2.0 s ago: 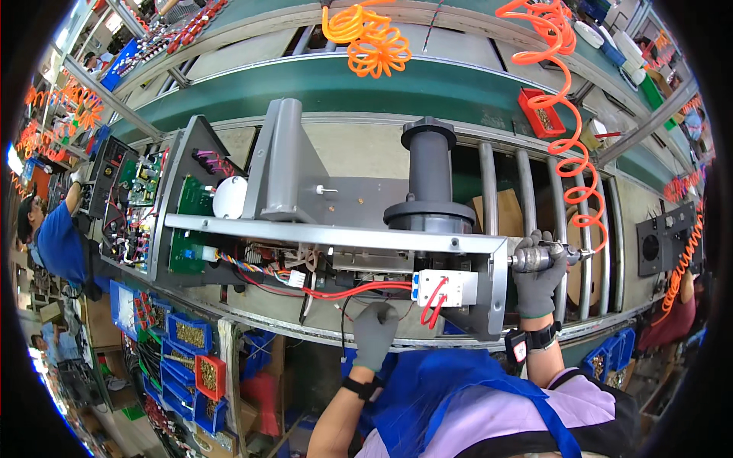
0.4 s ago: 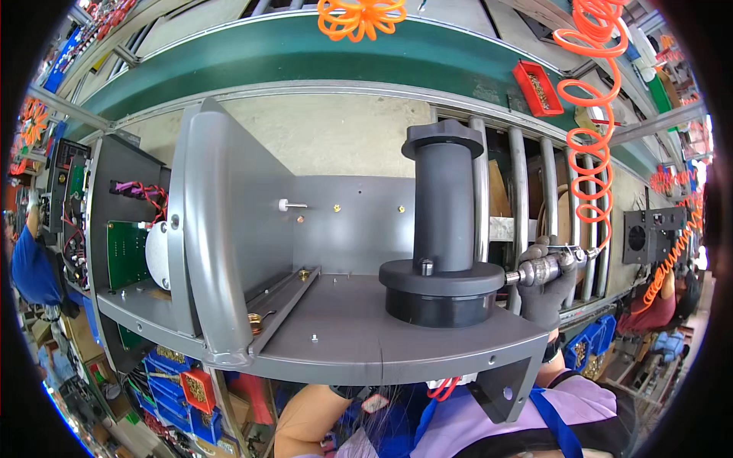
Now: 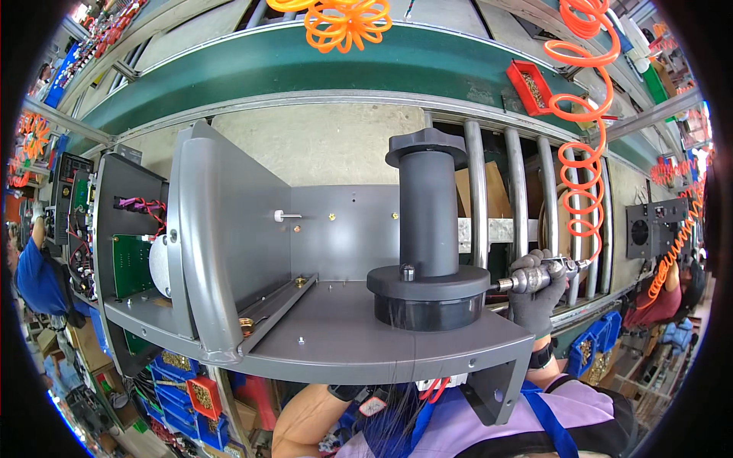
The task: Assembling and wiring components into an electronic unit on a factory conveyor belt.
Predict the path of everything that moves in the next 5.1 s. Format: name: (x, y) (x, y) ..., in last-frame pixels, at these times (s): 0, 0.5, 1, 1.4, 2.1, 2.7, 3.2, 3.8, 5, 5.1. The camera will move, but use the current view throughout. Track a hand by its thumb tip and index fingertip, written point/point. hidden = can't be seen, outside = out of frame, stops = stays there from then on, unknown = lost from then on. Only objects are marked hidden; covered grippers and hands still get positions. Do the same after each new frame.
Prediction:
gray metal electronic unit chassis: (315, 286) (315, 286) (315, 286) (315, 286) (315, 286) (296, 264) (317, 264) (294, 248) (302, 232) (302, 232)
pneumatic screwdriver on orange hose: (536, 277) (545, 284) (569, 338) (530, 353) (499, 361) stops
left hand: (409, 326)/(411, 304) (417, 328)/(421, 306) (342, 370)/(345, 370) (337, 357)/(339, 348) (234, 350)/(240, 350) (227, 307)/(209, 290) (199, 317)/(202, 309) (183, 250)/(184, 243) (317, 295)/(298, 252) (325, 300)/(304, 260)
right hand: (557, 266)/(552, 251) (554, 263)/(545, 248) (540, 316)/(545, 300) (496, 340)/(504, 337) (486, 340)/(504, 336) (415, 322)/(443, 295) (406, 296)/(405, 290) (446, 333)/(451, 306) (380, 238)/(378, 225) (389, 240)/(386, 229)

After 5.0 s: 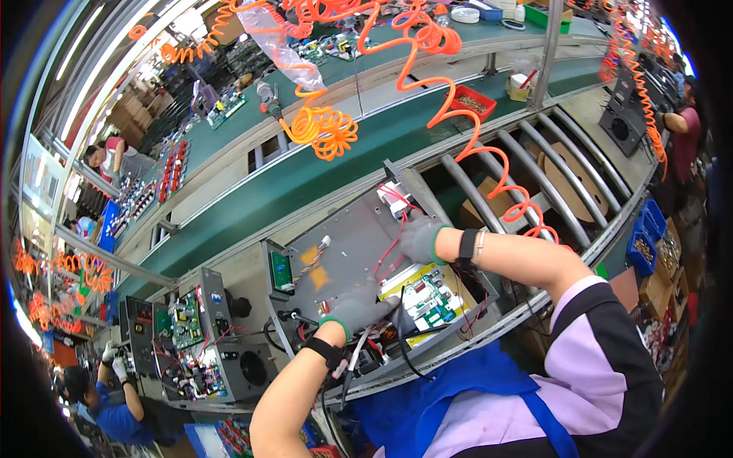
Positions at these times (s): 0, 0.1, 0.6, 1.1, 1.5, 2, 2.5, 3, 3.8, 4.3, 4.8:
left hand: (394, 301)/(370, 285) (401, 304)/(376, 290) (367, 299)/(370, 289) (409, 330)/(398, 331) (309, 355)/(305, 344) (393, 359)/(391, 340) (317, 305)/(319, 303) (367, 345)/(364, 332) (388, 352)/(386, 341) (390, 346)/(408, 333) (395, 328)/(400, 317)
right hand: (418, 252)/(414, 247) (424, 250)/(420, 247) (430, 252)/(424, 249) (420, 286)/(400, 283) (474, 294)/(463, 294) (434, 350)/(400, 337) (364, 353)/(359, 340) (376, 336)/(359, 327) (396, 340)/(394, 334) (411, 335)/(408, 327) (436, 333)/(442, 321)

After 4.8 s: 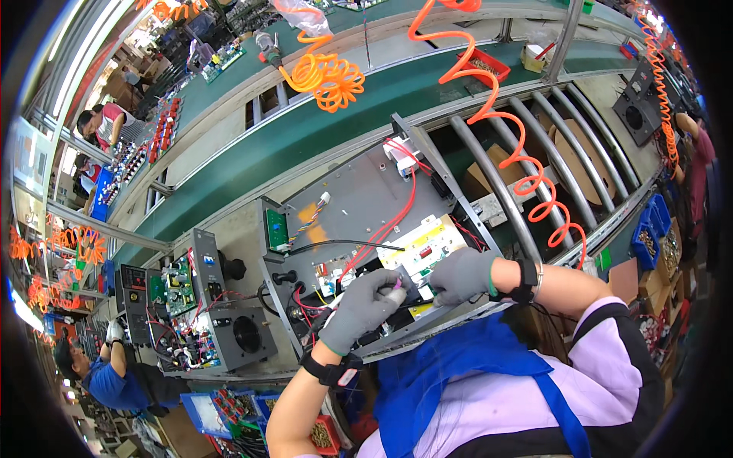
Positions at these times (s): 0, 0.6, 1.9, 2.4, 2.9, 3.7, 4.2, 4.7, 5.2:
left hand: (399, 296)/(404, 285) (397, 306)/(398, 286) (383, 293)/(384, 285) (383, 305)/(383, 303) (388, 279)/(392, 259) (384, 373)/(391, 356) (327, 250)/(339, 249) (383, 345)/(387, 334) (414, 341)/(419, 327)
right hand: (441, 304)/(448, 291) (411, 296)/(398, 288) (381, 275)/(374, 266) (379, 251)/(377, 254) (439, 289)/(430, 285) (437, 288)/(429, 265) (426, 291)/(432, 262) (434, 252)/(434, 223) (411, 382)/(401, 370)

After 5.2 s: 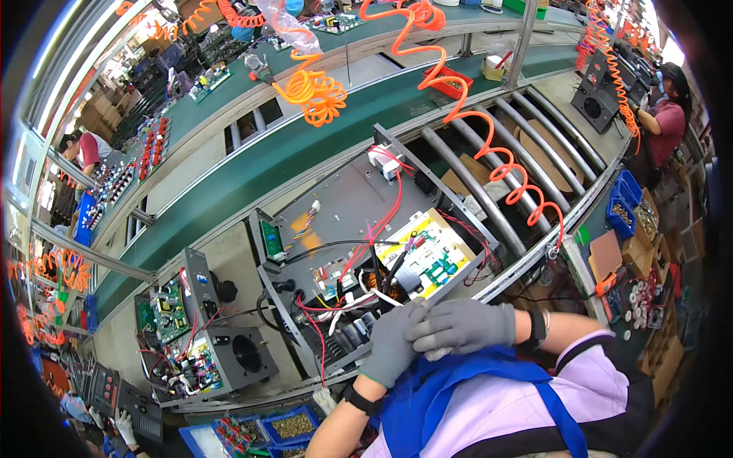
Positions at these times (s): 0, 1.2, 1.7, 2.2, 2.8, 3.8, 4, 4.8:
white ring with red wire: hidden (638, 330) (629, 329) (702, 262) (457, 324) (411, 310) (418, 282) hidden
left hand: (423, 325)/(426, 310) (437, 301)/(423, 284) (483, 289)/(471, 273) (456, 288)/(447, 274) (413, 295)/(411, 285) (332, 334)/(341, 322) (278, 364)/(283, 356) (408, 306)/(389, 288)
right hand: (432, 358)/(420, 347) (613, 289)/(614, 288) (619, 331)/(621, 334) (696, 275)/(696, 268) (432, 314)/(411, 300) (409, 309)/(396, 304) (416, 286)/(405, 281) (430, 267)/(426, 266)

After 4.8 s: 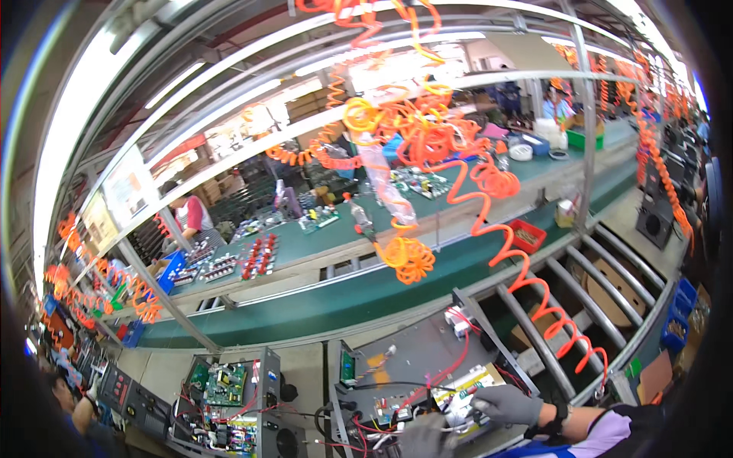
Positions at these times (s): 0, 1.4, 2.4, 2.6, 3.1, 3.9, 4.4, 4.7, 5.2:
silver pneumatic screwdriver with red-banded bit: hidden (539, 148) (514, 167) (533, 176) (636, 192) (624, 220) (656, 203) (657, 204) (630, 220)
left hand: (448, 437)/(436, 421) (440, 423)/(437, 423) (416, 395)/(409, 394) (455, 351)/(452, 346) (575, 280)/(584, 288) (607, 309)/(592, 326) (567, 330)/(567, 329) (580, 321)/(572, 315) (588, 312)/(577, 318)
right hand: (475, 409)/(472, 408) (556, 250)/(549, 253) (513, 189)/(509, 176) (529, 195)/(528, 181) (639, 218)/(635, 196) (606, 259)/(593, 246) (681, 215)/(681, 202) (686, 244)/(688, 224) (613, 256)/(604, 241)

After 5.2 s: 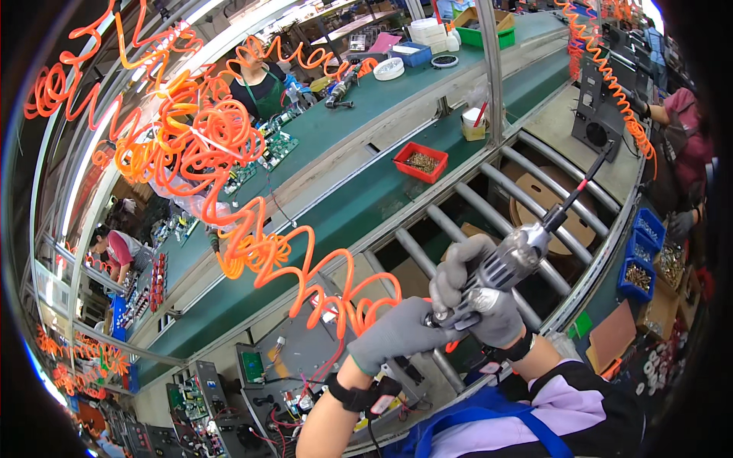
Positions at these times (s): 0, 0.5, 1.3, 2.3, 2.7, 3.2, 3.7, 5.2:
silver pneumatic screwdriver with red-banded bit: (504, 266) (518, 277) (573, 255) (529, 317) (496, 234) (575, 231) (455, 111) (355, 106)
left hand: (455, 335)/(447, 334) (451, 318)/(435, 317) (361, 384)/(342, 371) (456, 334)/(437, 328) (457, 317)/(438, 289) (312, 409)/(297, 400) (341, 417)/(332, 410) (352, 408)/(333, 402)
right hand: (474, 297)/(466, 255) (502, 299)/(490, 261) (654, 249)/(646, 229) (508, 342)/(512, 285) (515, 216)/(491, 184) (618, 154)/(597, 117) (474, 99)/(470, 78) (346, 114)/(363, 96)

